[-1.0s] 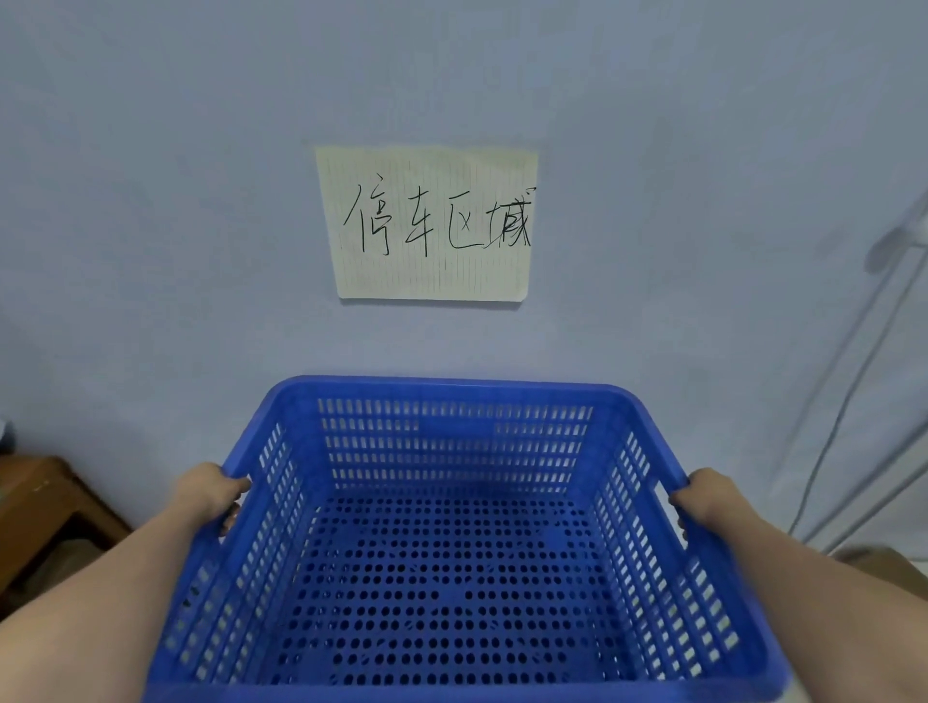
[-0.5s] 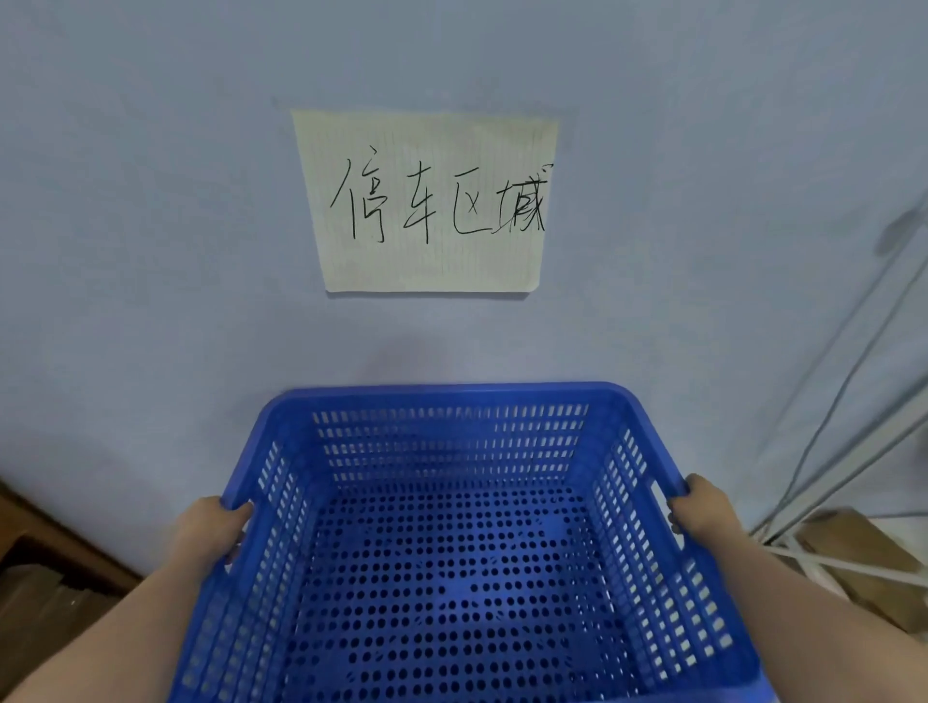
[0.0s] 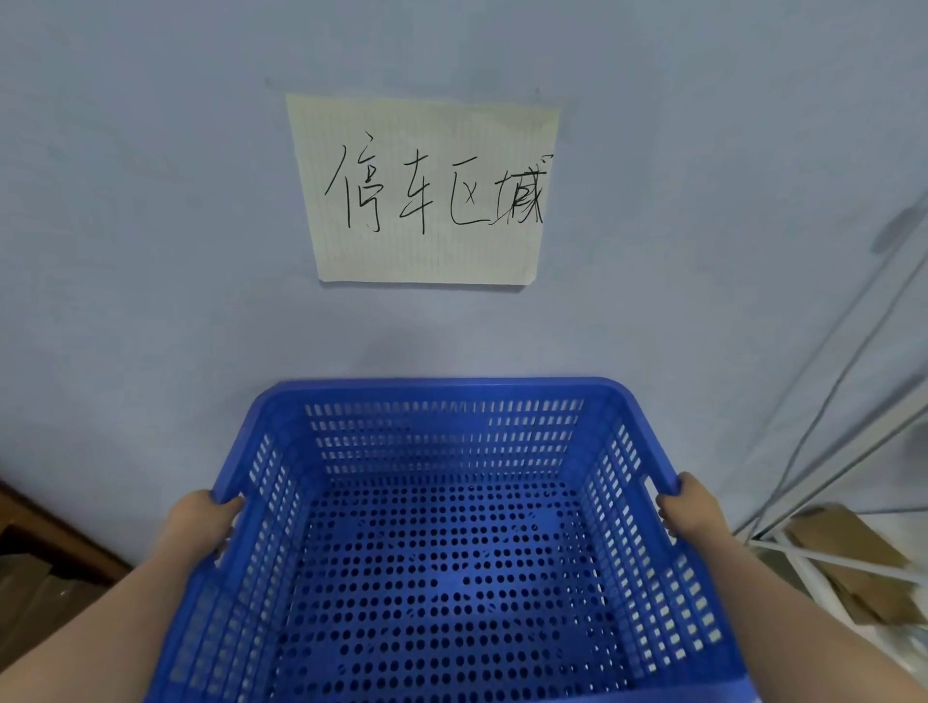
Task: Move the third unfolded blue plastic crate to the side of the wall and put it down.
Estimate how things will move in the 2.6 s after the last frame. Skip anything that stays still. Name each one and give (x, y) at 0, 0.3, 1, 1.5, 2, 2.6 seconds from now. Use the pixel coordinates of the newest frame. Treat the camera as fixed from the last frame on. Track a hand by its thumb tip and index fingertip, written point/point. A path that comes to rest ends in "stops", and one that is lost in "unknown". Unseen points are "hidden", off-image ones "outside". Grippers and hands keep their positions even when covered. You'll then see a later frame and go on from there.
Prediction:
left hand: (238, 503)/(229, 525) (237, 495)/(227, 515) (236, 495)/(225, 518) (241, 489)/(231, 512) (237, 495)/(227, 521) (242, 521)/(211, 505)

